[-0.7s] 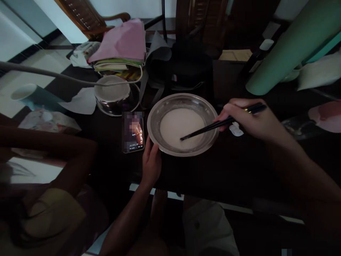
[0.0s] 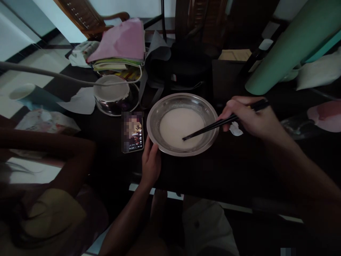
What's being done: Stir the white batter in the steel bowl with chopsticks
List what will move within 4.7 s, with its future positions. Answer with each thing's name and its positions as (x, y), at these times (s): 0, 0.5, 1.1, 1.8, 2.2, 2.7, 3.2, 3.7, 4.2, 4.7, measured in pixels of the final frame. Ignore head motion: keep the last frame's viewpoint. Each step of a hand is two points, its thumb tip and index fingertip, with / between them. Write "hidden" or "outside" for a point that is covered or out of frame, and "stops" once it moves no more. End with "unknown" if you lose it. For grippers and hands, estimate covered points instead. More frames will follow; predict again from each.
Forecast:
pair of black chopsticks: (226, 122) (238, 111) (213, 116) (238, 121) (214, 116) (222, 123) (240, 114) (209, 125) (241, 116) (215, 117)
right hand: (224, 102)/(222, 119) (236, 92)/(231, 111) (212, 111)/(213, 121) (234, 104)/(230, 122) (213, 107)/(212, 118) (221, 106)/(219, 122) (236, 95)/(232, 115) (210, 116)/(209, 127) (238, 95)/(235, 117) (212, 111)/(214, 122)

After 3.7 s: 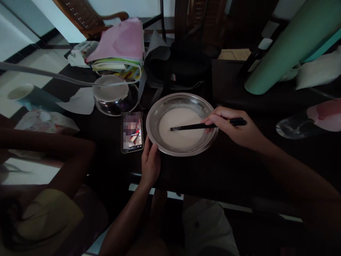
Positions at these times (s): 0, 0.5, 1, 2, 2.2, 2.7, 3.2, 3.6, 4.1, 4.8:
pair of black chopsticks: (208, 125) (240, 116) (214, 117) (232, 114) (238, 118) (224, 115) (209, 121) (237, 117) (218, 116) (210, 119)
right hand: (209, 115)/(208, 127) (237, 95)/(234, 116) (211, 111)/(213, 122) (229, 98)/(227, 116) (234, 98)/(231, 119) (222, 102)/(221, 117) (210, 114)/(209, 124) (234, 97)/(231, 117) (215, 107)/(216, 119) (210, 111)/(210, 122)

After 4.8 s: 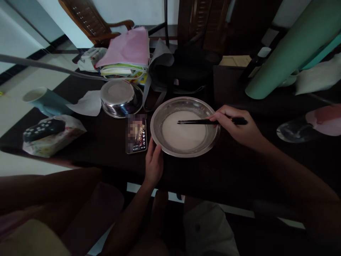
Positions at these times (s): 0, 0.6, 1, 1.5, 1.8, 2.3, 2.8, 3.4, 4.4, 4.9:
pair of black chopsticks: (213, 122) (214, 127) (231, 119) (210, 125) (234, 118) (214, 123) (225, 126) (239, 123) (220, 129) (236, 119)
right hand: (212, 114)/(212, 125) (215, 115)/(213, 127) (230, 103)/(228, 120) (210, 118)/(210, 128) (232, 102)/(230, 119) (213, 115)/(214, 126) (223, 111)/(222, 127) (236, 104)/(232, 123) (221, 113)/(218, 128) (235, 102)/(229, 120)

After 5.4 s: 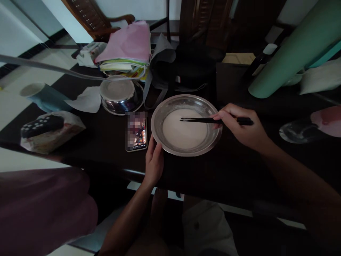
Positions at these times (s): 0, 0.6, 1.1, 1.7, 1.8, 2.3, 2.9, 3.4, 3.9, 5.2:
pair of black chopsticks: (216, 120) (215, 126) (243, 118) (239, 113) (243, 114) (219, 115) (212, 121) (220, 121) (241, 117) (239, 111)
left hand: (161, 141)/(157, 128) (161, 140)/(157, 128) (160, 141)/(156, 127) (138, 147)/(115, 128) (137, 148)/(116, 128) (124, 133)/(121, 123) (121, 135)/(127, 128) (122, 135)/(123, 125) (129, 139)/(122, 126) (134, 141)/(124, 126)
right hand: (217, 113)/(216, 125) (218, 112)/(213, 125) (242, 97)/(237, 117) (239, 95)/(233, 113) (244, 93)/(237, 113) (221, 105)/(218, 117) (214, 113)/(211, 121) (222, 106)/(219, 119) (239, 96)/(235, 114) (239, 93)/(233, 110)

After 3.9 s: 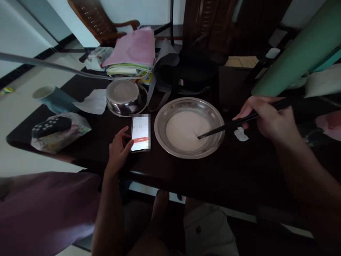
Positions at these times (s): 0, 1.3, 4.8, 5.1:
pair of black chopsticks: (244, 120) (242, 115) (222, 131) (246, 133)
right hand: (242, 100)/(238, 117) (242, 97)/(236, 114) (227, 129)/(222, 133) (258, 119)/(246, 134)

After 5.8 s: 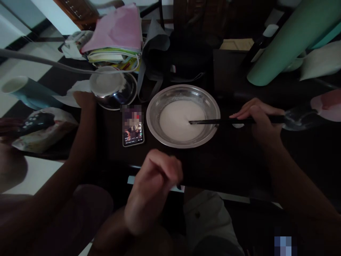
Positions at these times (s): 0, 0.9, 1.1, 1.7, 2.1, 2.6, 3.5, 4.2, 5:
pair of black chopsticks: (237, 121) (213, 127) (227, 123) (232, 123) (209, 131) (219, 133) (220, 125) (229, 121) (233, 129)
left hand: (165, 161)/(165, 166) (157, 129)/(162, 129) (157, 130)/(163, 129) (153, 128)/(162, 121) (154, 128)/(161, 121) unknown
right hand: (246, 107)/(235, 122) (219, 125)/(214, 129) (237, 116)/(227, 126) (242, 114)/(230, 125) (216, 132)/(211, 135) (226, 125)/(219, 135) (224, 124)/(218, 129) (235, 118)/(226, 125) (244, 119)/(230, 132)

